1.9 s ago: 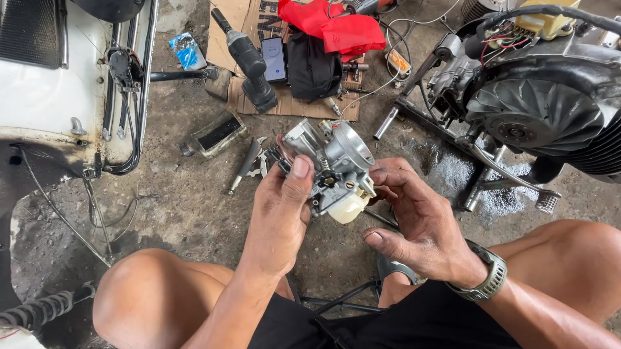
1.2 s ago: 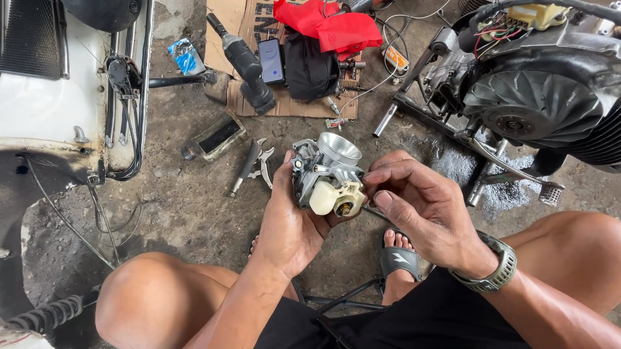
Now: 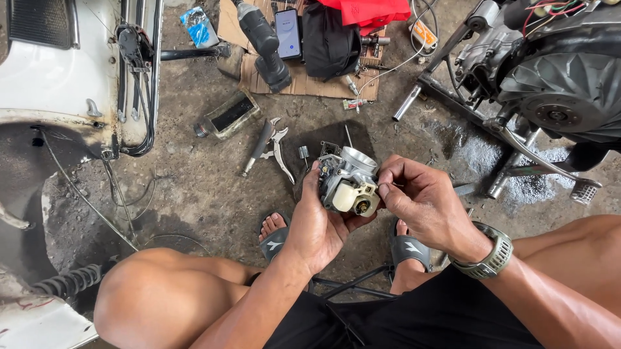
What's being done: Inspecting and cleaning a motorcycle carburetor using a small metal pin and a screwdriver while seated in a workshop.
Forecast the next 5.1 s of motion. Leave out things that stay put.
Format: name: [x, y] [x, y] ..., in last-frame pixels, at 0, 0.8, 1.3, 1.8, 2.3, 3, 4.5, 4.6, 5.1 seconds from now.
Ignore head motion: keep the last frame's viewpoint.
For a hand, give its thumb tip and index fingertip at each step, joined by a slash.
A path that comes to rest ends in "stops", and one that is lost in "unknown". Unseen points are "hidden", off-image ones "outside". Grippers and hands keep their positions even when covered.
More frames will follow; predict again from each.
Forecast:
silver metal carburetor: [347, 178] [340, 179] [339, 178] [339, 178] [334, 175] [338, 177] [302, 179] [277, 175] [247, 188]
cream plastic carburetor float: [353, 197] [351, 201] [352, 204] [351, 205] [343, 198] [345, 198] [309, 199] [285, 194] [259, 201]
small metal float pin: hidden [374, 187] [372, 185] [373, 185] [374, 182] hidden [357, 167] [346, 162] hidden
left hand: [319, 161]/[356, 171] [313, 162]/[346, 163] [319, 160]/[348, 159] [320, 162]/[298, 174] [304, 160]/[327, 157] [306, 159]/[335, 157] [262, 172]/[319, 173] [234, 172]/[294, 167] [204, 188]/[261, 174]
right hand: [380, 190]/[383, 194] [390, 193]/[370, 177] [404, 190]/[374, 185] [403, 204]/[382, 194] [394, 188]/[381, 177] [375, 196]/[373, 195] [365, 177]/[369, 177] [352, 172]/[353, 169] [320, 184]/[321, 186]

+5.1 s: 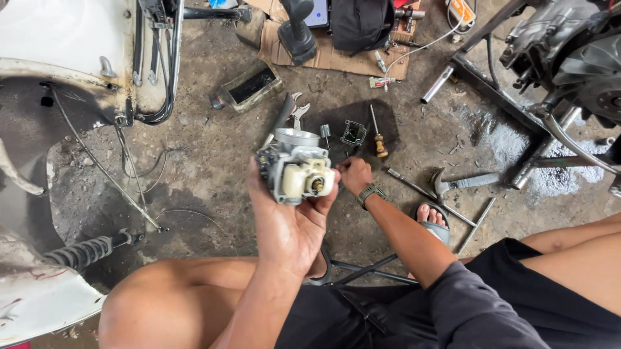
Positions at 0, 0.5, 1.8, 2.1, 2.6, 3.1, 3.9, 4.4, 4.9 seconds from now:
silver metal carburetor: [294, 165] [330, 178] [362, 181] [365, 182] [367, 182] [364, 181] [366, 184] [365, 185] [360, 182]
cream plastic carburetor float: [307, 179] [339, 193] [367, 197] [371, 199] [377, 198] [372, 198] [373, 197] [376, 203] [371, 195]
left hand: [251, 162]/[307, 150] [288, 172]/[345, 167] [323, 175]/[381, 176] [331, 175]/[390, 181] [331, 178]/[389, 177] [326, 176]/[383, 173] [329, 180]/[388, 179] [334, 181]/[393, 186] [324, 184]/[384, 183]
right hand: [342, 167]/[341, 168] [410, 157]/[400, 131] [397, 215]/[406, 179] [399, 220]/[408, 181] [399, 221]/[408, 185] [389, 217]/[405, 186] [389, 219]/[406, 184] [394, 225]/[411, 188] [388, 210]/[404, 177]

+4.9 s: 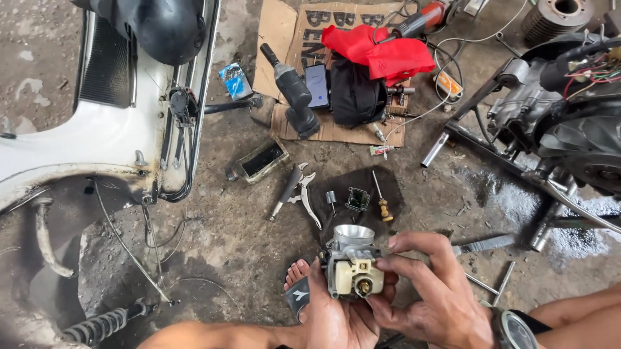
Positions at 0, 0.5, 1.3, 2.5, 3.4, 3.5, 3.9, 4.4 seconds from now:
left hand: [316, 262]/[376, 259] [316, 260]/[365, 252] [321, 258]/[362, 251] [316, 259]/[365, 253] [313, 261]/[368, 253] [312, 260]/[370, 255] [312, 261]/[370, 256] [311, 261]/[374, 257]
right hand: [371, 296]/[382, 263] [370, 301]/[383, 264] [371, 307]/[383, 268] [371, 309]/[387, 269] [373, 309]/[387, 271] stops

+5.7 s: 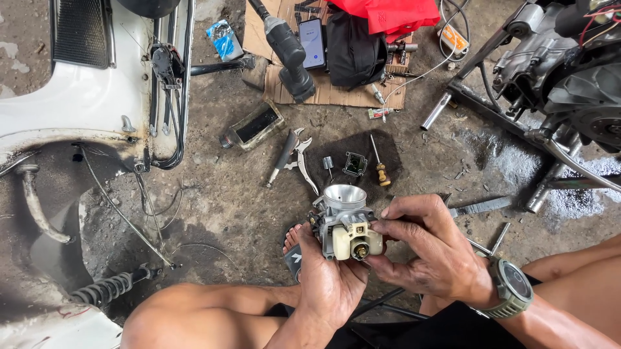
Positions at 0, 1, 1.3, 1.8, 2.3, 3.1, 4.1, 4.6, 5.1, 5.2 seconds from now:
silver metal carburetor: [345, 222] [333, 233] [334, 240] [333, 247] [336, 248] [317, 237] [324, 238] [271, 210] [200, 227] [200, 226]
cream plastic carburetor float: [357, 240] [371, 250] [375, 261] [377, 264] [380, 265] [375, 259] [377, 271] [374, 198] [353, 153] [348, 150]
left hand: [297, 225]/[345, 207] [309, 245]/[327, 201] [309, 255]/[327, 206] [311, 264]/[322, 209] [313, 266]/[326, 212] [286, 247]/[315, 202] [291, 237]/[335, 204] [238, 219]/[278, 186] [167, 237]/[207, 195] [167, 239]/[207, 194]
right hand: [371, 261]/[378, 223] [361, 272]/[378, 224] [367, 279]/[386, 233] [369, 286]/[386, 236] [375, 291]/[391, 238] [377, 295]/[389, 246] [380, 309]/[395, 261] [380, 217]/[376, 184] [366, 161]/[362, 147] [362, 153]/[356, 146]

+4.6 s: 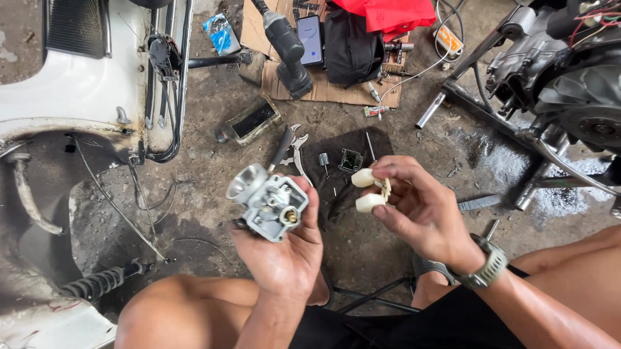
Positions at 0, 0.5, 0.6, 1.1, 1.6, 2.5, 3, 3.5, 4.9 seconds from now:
silver metal carburetor: [270, 203] [200, 217] [200, 216] [204, 215] [262, 201] [263, 205] [267, 204] [272, 207] [333, 124]
cream plastic carburetor float: [372, 190] [348, 150] [343, 147] [325, 187] hidden hidden hidden [333, 181] [348, 188]
left hand: [237, 211]/[277, 179] [167, 226]/[207, 185] [166, 228]/[207, 185] [169, 228]/[212, 184] [219, 216]/[272, 176] [222, 213]/[276, 178] [229, 208]/[281, 176] [239, 206]/[284, 173] [281, 103]/[351, 90]
right hand: [377, 208]/[374, 177] [362, 157]/[359, 144] [359, 150]/[353, 142] [329, 185]/[333, 183] [317, 194]/[315, 175] [324, 189]/[328, 181] [327, 186]/[336, 186] [327, 196]/[325, 183] [420, 201]/[427, 190]

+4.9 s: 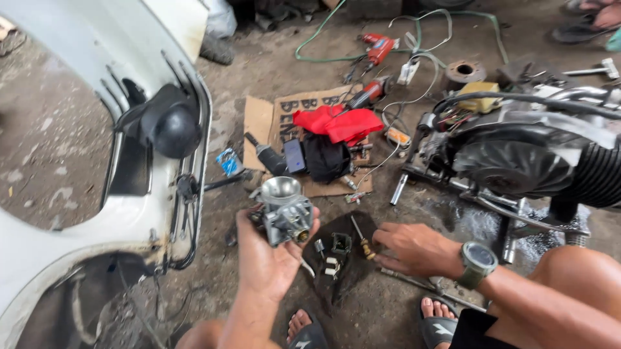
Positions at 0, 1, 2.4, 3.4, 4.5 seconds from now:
silver metal carburetor: [285, 211] [309, 200] [302, 206] [232, 208] [269, 224]
left hand: [251, 205]/[294, 190] [284, 189]/[321, 186] [263, 199]/[317, 194] [198, 208]/[250, 189] [234, 219]/[284, 210]
right hand: [376, 259]/[381, 249] [383, 260]/[379, 242] [381, 264]/[380, 246] [398, 246]/[406, 228] [400, 240]/[402, 220]

